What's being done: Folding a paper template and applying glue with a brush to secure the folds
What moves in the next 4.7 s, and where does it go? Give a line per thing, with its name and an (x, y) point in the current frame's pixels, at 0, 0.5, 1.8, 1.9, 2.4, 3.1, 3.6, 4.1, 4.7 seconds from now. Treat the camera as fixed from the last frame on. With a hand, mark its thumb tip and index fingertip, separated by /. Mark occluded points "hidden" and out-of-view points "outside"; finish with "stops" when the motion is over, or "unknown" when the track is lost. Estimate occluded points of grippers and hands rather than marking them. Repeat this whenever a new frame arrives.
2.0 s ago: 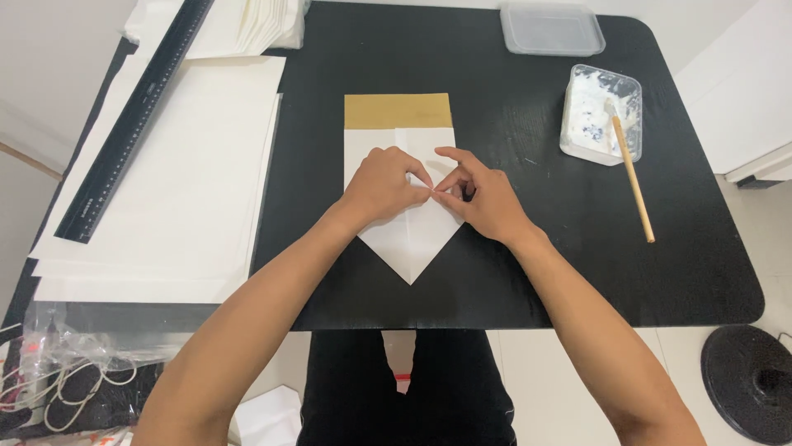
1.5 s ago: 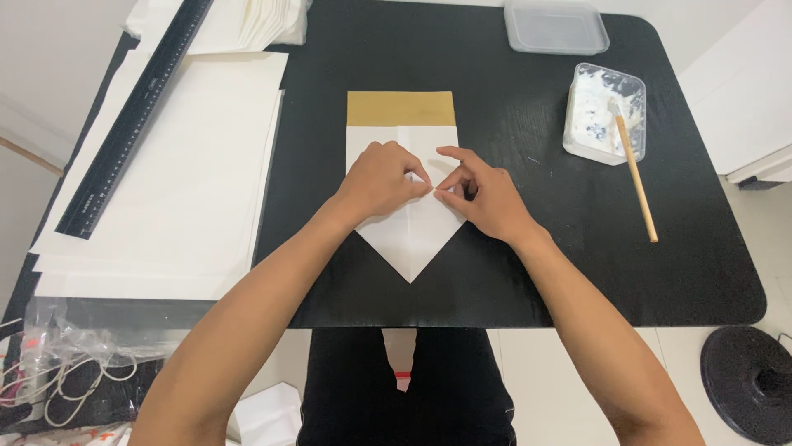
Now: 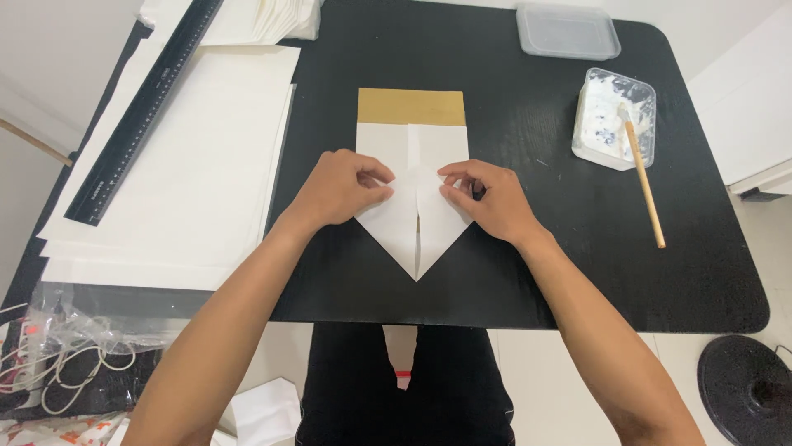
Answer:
long wooden glue brush: (642, 175) (642, 175) (642, 175) (642, 175) (649, 164) (713, 98) (711, 100) (706, 102) (712, 118)
left hand: (385, 194)/(391, 180) (383, 193)/(387, 185) (390, 210)/(407, 214) (383, 202)/(395, 186) stops
right hand: (446, 193)/(441, 175) (450, 194)/(441, 186) (449, 233)/(427, 222) (522, 181)/(512, 167) (636, 168)/(644, 149) (690, 100)/(681, 101) (691, 98)/(684, 102) (705, 91)/(699, 102) (735, 118)/(724, 119)

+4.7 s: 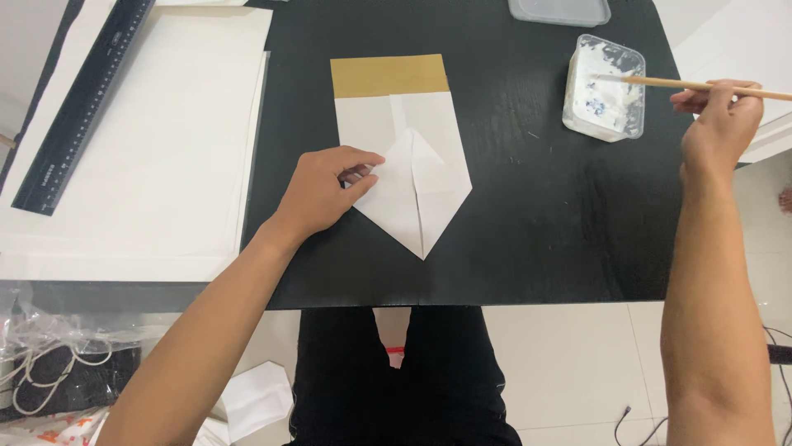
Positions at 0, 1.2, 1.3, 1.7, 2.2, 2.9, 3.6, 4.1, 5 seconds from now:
long wooden glue brush: (705, 87) (708, 71) (706, 71) (715, 70) (711, 70) (713, 85) (695, 85) (697, 89) (513, 236)
right hand: (726, 87)/(715, 88) (689, 71)/(671, 91) (692, 69)/(668, 94) (709, 64)/(699, 80) (754, 62)/(739, 64) (721, 79)/(711, 84) (707, 75)/(705, 81) (749, 89)/(743, 92) (500, 230)/(504, 224)

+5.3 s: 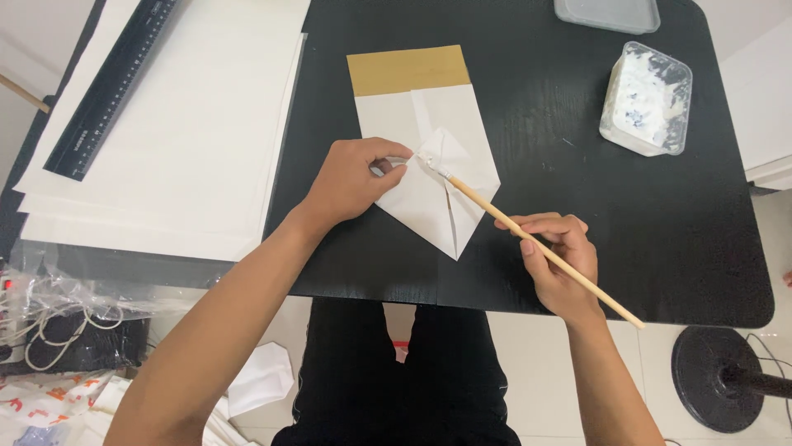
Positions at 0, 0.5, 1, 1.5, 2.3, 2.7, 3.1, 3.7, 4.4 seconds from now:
long wooden glue brush: (532, 242) (533, 239) (533, 241) (535, 243) (556, 229) (550, 234) (543, 237) (550, 232) (549, 228)
right hand: (522, 234)/(526, 229) (519, 233)/(525, 228) (521, 236)/(526, 229) (518, 233)/(521, 229) (557, 221)/(554, 219) (546, 223)/(543, 223) (532, 226)/(532, 225) (543, 221)/(540, 223) (552, 216)/(546, 222)

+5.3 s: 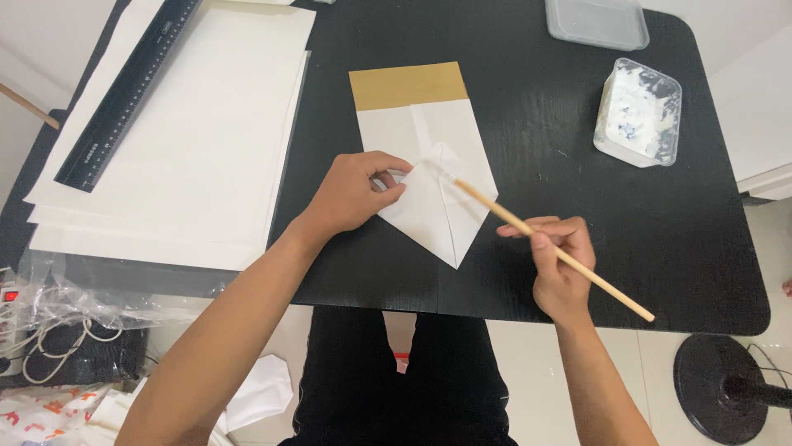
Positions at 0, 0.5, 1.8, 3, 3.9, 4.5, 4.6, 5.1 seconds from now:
long wooden glue brush: (538, 240) (536, 242) (624, 141) (601, 147) (590, 145) (679, 112) (741, 86) (755, 72)
left hand: (398, 186)/(412, 169) (399, 187)/(413, 168) (382, 177)/(398, 161) (382, 178)/(401, 158) (385, 177)/(397, 158) (384, 180)/(399, 160) (385, 179)/(400, 160) (391, 177)/(400, 160)
right hand: (536, 230)/(536, 232) (531, 232)/(528, 234) (613, 128)/(610, 138) (590, 138)/(582, 147) (575, 135)/(560, 141) (678, 110)/(685, 113) (744, 87)/(753, 98) (791, 57)/(776, 66)

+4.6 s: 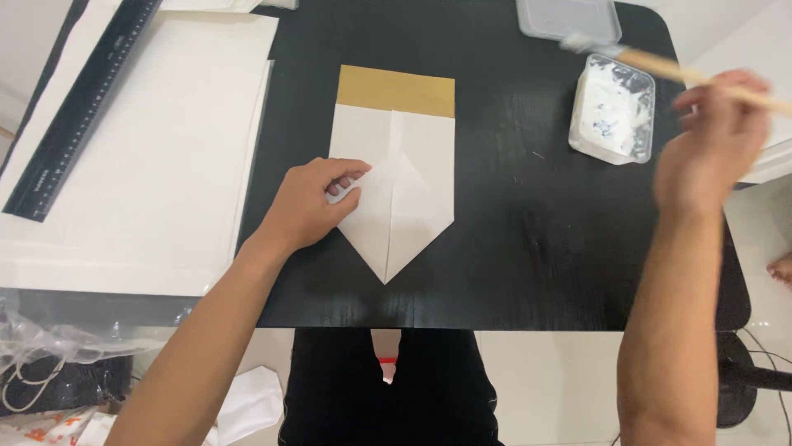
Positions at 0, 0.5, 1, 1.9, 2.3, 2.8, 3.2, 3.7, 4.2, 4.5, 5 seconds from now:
long wooden glue brush: (705, 82) (720, 66) (677, 62) (652, 75) (644, 81) (656, 76) (637, 78) (684, 75) (697, 78) stops
clear plastic tub of white glue: (613, 109) (613, 109) (612, 105) (587, 112) stops
right hand: (709, 84)/(718, 94) (755, 50)/(741, 59) (670, 58)/(655, 67) (649, 67)/(639, 75) (647, 67)/(637, 76) (656, 67)/(646, 72) (623, 74)/(616, 83) (674, 79)/(665, 71) (667, 83)/(660, 78) (651, 86)/(640, 86) (728, 65)/(719, 75)

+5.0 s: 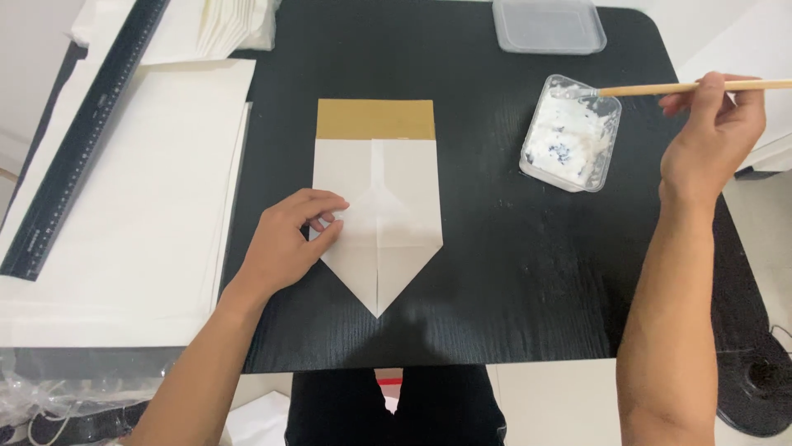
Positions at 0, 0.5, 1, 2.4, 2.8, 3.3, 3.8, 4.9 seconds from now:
long wooden glue brush: (681, 88) (696, 95) (687, 99) (689, 102) (686, 99) (563, 124) (534, 140) (527, 141)
right hand: (718, 73)/(709, 83) (664, 91)/(663, 95) (659, 105)/(652, 99) (653, 108)/(649, 105) (668, 93)/(663, 91) (537, 133)/(531, 126) (504, 147)/(502, 144) (497, 152)/(489, 152)

